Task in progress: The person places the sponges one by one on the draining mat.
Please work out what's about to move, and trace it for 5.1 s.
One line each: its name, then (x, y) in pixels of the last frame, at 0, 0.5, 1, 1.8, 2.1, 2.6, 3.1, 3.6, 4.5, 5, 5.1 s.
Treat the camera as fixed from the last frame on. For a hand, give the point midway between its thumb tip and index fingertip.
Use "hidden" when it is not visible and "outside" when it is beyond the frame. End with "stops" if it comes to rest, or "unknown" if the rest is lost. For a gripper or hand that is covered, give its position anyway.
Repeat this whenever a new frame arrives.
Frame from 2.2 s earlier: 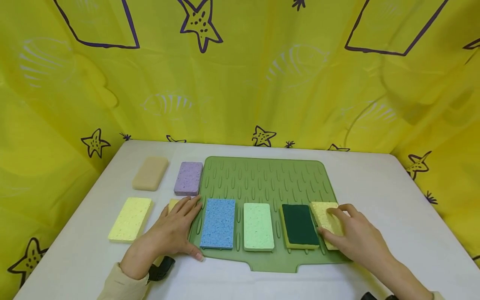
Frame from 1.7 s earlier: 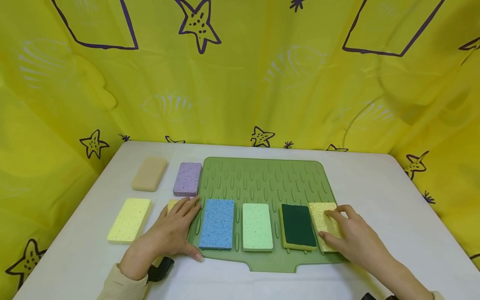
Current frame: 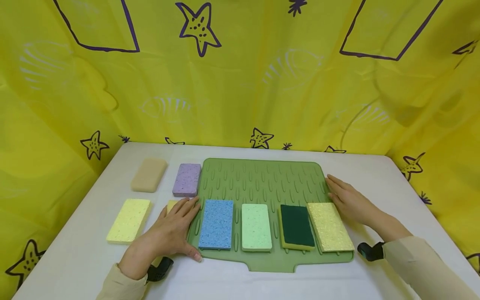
yellow sponge with gray spot: (171, 217) (171, 217) (171, 217) (177, 222) (177, 222) (177, 222) (188, 207) (213, 191) (239, 178) (259, 178) (260, 178)

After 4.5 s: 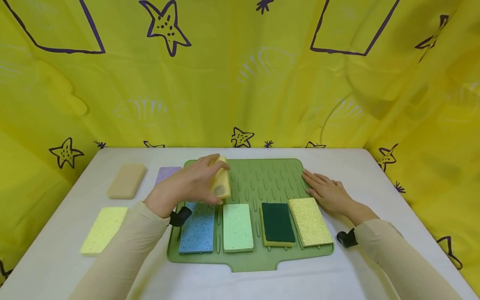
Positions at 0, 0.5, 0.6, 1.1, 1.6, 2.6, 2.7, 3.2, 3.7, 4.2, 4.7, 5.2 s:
yellow sponge with gray spot: (219, 178) (239, 177) (240, 177) (248, 176) (260, 175) (286, 173) (286, 173) (294, 174) stops
left hand: (228, 186) (246, 184) (248, 185) (255, 183) (269, 182) (294, 174) (295, 175) (303, 177) (302, 177) (303, 180) (295, 172) (277, 164)

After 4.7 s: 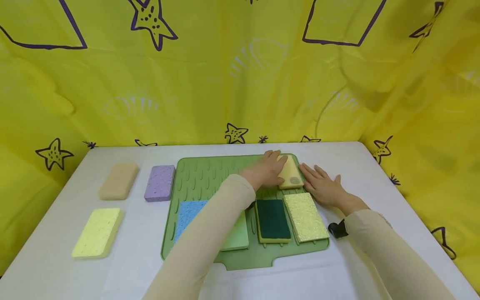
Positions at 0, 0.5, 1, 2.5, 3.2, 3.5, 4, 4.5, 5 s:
left hand: (290, 168) (271, 160) (249, 158) (196, 170) (177, 182) (174, 184) stops

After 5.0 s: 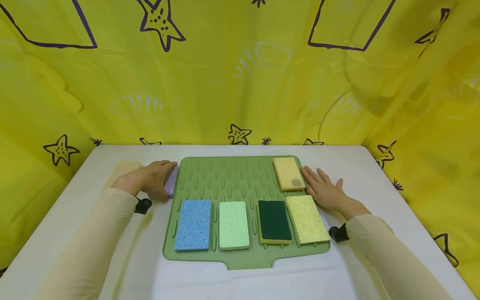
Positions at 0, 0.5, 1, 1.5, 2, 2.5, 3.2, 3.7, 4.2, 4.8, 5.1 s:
purple sponge: (167, 181) (168, 178) (176, 174) (189, 175) (206, 175) (220, 175) (237, 173) (253, 173) (264, 176) stops
left hand: (175, 180) (175, 177) (185, 171) (197, 172) (213, 172) (230, 172) (251, 178) (263, 177) (272, 179) stops

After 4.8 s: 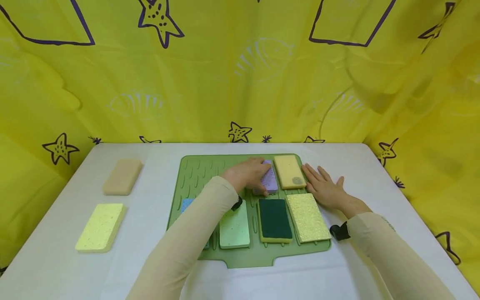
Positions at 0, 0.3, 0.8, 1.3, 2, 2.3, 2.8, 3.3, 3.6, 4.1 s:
left hand: (274, 181) (274, 179) (273, 176) (262, 167) (228, 161) (214, 164) (187, 167) (162, 168) (149, 170) (139, 174)

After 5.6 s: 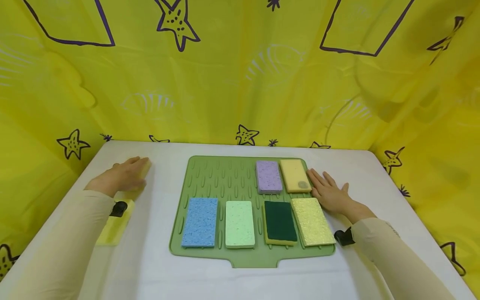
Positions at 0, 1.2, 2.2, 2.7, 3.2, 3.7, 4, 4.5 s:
beige sponge: (135, 175) (139, 169) (163, 167) (172, 166) (182, 169) (193, 170) (200, 171) (211, 172)
left hand: (148, 170) (150, 164) (171, 159) (181, 160) (190, 160) (202, 162) (209, 163) (220, 164)

